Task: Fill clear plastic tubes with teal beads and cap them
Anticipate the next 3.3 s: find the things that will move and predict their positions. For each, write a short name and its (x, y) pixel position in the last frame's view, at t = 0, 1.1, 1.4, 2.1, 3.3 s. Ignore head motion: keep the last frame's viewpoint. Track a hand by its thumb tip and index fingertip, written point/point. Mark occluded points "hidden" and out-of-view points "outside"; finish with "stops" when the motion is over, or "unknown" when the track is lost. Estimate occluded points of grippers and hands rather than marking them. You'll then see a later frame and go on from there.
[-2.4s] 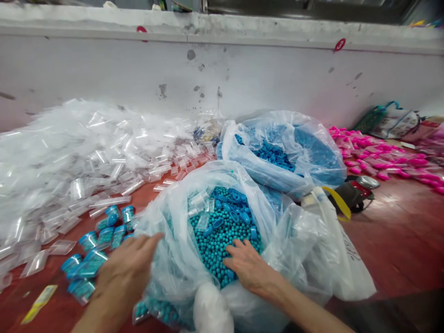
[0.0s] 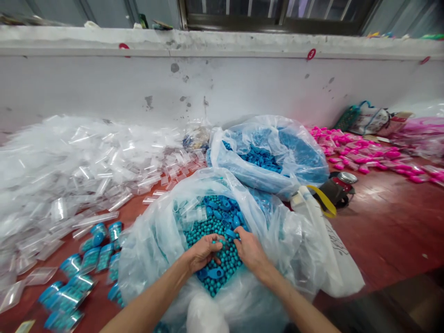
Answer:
clear plastic tube: (215, 248) (219, 247) (218, 248) (216, 251) (215, 259)
blue tube cap: (232, 235) (227, 234) (224, 236) (220, 239) (216, 248)
left hand: (227, 245)/(224, 242) (227, 241)/(225, 239) (225, 241)/(224, 233) (226, 240)/(222, 233) (223, 252)/(223, 240)
right hand: (237, 240)/(231, 235) (233, 238)/(227, 235) (231, 237)/(226, 234) (227, 243)/(220, 243) (215, 274)/(215, 235)

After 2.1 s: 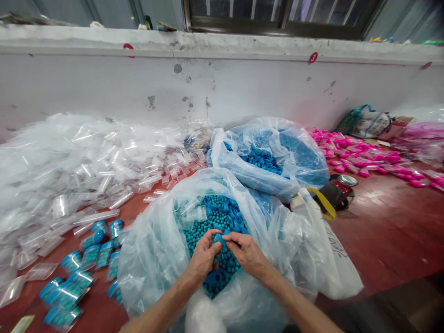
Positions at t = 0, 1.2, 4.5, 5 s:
large plastic bag of teal beads: (207, 246) (207, 246) (240, 219) (230, 225)
blue tube cap: (219, 239) (215, 248) hidden hidden
left hand: (225, 240)/(221, 233) (222, 252)/(223, 240) (120, 282)/(125, 265) outside/(128, 318)
right hand: (227, 243)/(219, 242) (214, 273)/(215, 234) (239, 185)/(232, 198) unknown

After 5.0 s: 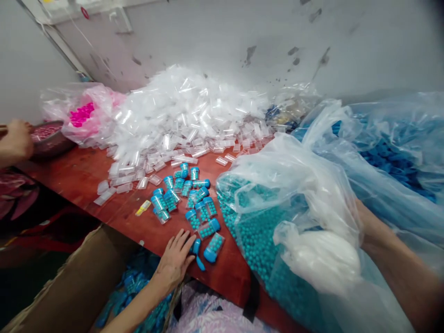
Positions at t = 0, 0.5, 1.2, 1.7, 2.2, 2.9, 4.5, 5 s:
large plastic bag of teal beads: (306, 224) (294, 227) (294, 227) (294, 227) (294, 227) (294, 227) hidden (269, 210)
clear bead tube with blue cap: (214, 247) (214, 247) (221, 244) (220, 247) (227, 250) (219, 246) hidden hidden
left hand: (192, 253)/(196, 237) (188, 248)/(196, 235) (215, 261)/(220, 248) (222, 262)/(229, 247) (239, 264)/(244, 253) (219, 258)/(224, 244) (277, 246)/(296, 229) (253, 186)/(254, 185)

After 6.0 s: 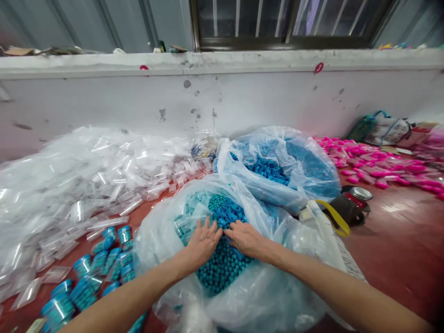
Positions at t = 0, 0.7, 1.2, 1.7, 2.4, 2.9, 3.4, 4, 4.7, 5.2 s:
clear plastic tube: hidden (204, 269) (218, 259) (217, 254) (219, 251) (219, 250) (218, 254) (218, 253) (213, 254) (212, 262)
blue tube cap: hidden hidden hidden (226, 243) (227, 237) (223, 239) (220, 243) (220, 244) (213, 245) (212, 251)
left hand: (208, 240)/(221, 231) (209, 269)/(209, 273) (230, 253)/(224, 252) (226, 248)/(220, 250) (226, 248)/(223, 244) (227, 251)/(230, 244) (223, 248)/(222, 234) (221, 249)/(224, 236) (220, 250)/(219, 238) (213, 255)/(216, 249)
right hand: (232, 242)/(230, 238) (236, 254)/(234, 257) (236, 246)/(233, 241) (232, 248)/(226, 245) (226, 239)/(220, 229) (226, 239)/(221, 242) (224, 239)/(218, 244) (223, 246)/(217, 246) (211, 288)/(213, 239) (206, 294)/(208, 244)

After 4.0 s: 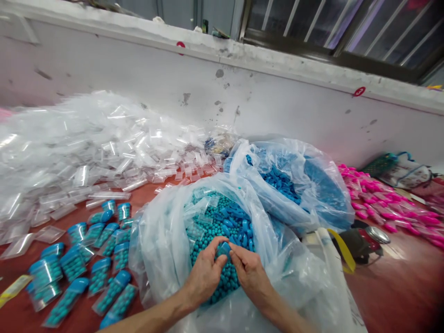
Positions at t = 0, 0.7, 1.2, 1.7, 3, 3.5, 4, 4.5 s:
clear plastic tube: (221, 257) (217, 258) (214, 266) hidden hidden hidden hidden hidden
blue tube cap: (224, 248) (218, 248) (215, 254) hidden hidden hidden hidden hidden
left hand: (225, 254)/(229, 240) (228, 257)/(225, 242) (218, 259)/(220, 253) (155, 250)/(158, 234) (222, 254)/(224, 252) (234, 251)/(228, 248) (235, 246)/(230, 246) (235, 242)/(230, 243)
right hand: (229, 252)/(220, 249) (209, 294)/(218, 241) (202, 297)/(212, 245) (198, 237)/(196, 224) (235, 241)/(232, 241) (241, 225)/(238, 223) (242, 241)/(236, 240) (238, 239)/(233, 239)

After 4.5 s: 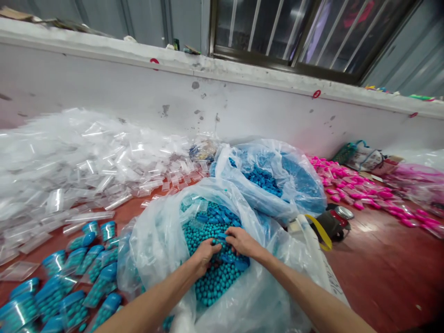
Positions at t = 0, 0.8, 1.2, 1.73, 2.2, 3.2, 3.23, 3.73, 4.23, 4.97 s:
blue tube cap: (223, 237) (219, 234) (216, 237) (219, 238) (219, 244) (216, 242) (216, 243) (222, 240) hidden hidden
left hand: (226, 242)/(222, 244) (222, 239)/(216, 228) (220, 240)/(218, 232) (221, 240)/(221, 232) (220, 249)/(220, 242) (224, 244)/(224, 239) (224, 243)/(224, 240) (227, 245)/(223, 229) unknown
right hand: (228, 238)/(224, 240) (224, 236)/(217, 235) (223, 241)/(221, 251) (225, 244)/(223, 252) (226, 250)/(226, 261) (209, 275)/(215, 235) (209, 275)/(215, 236) (221, 269)/(221, 228) (202, 234)/(202, 226) (230, 260)/(229, 254)

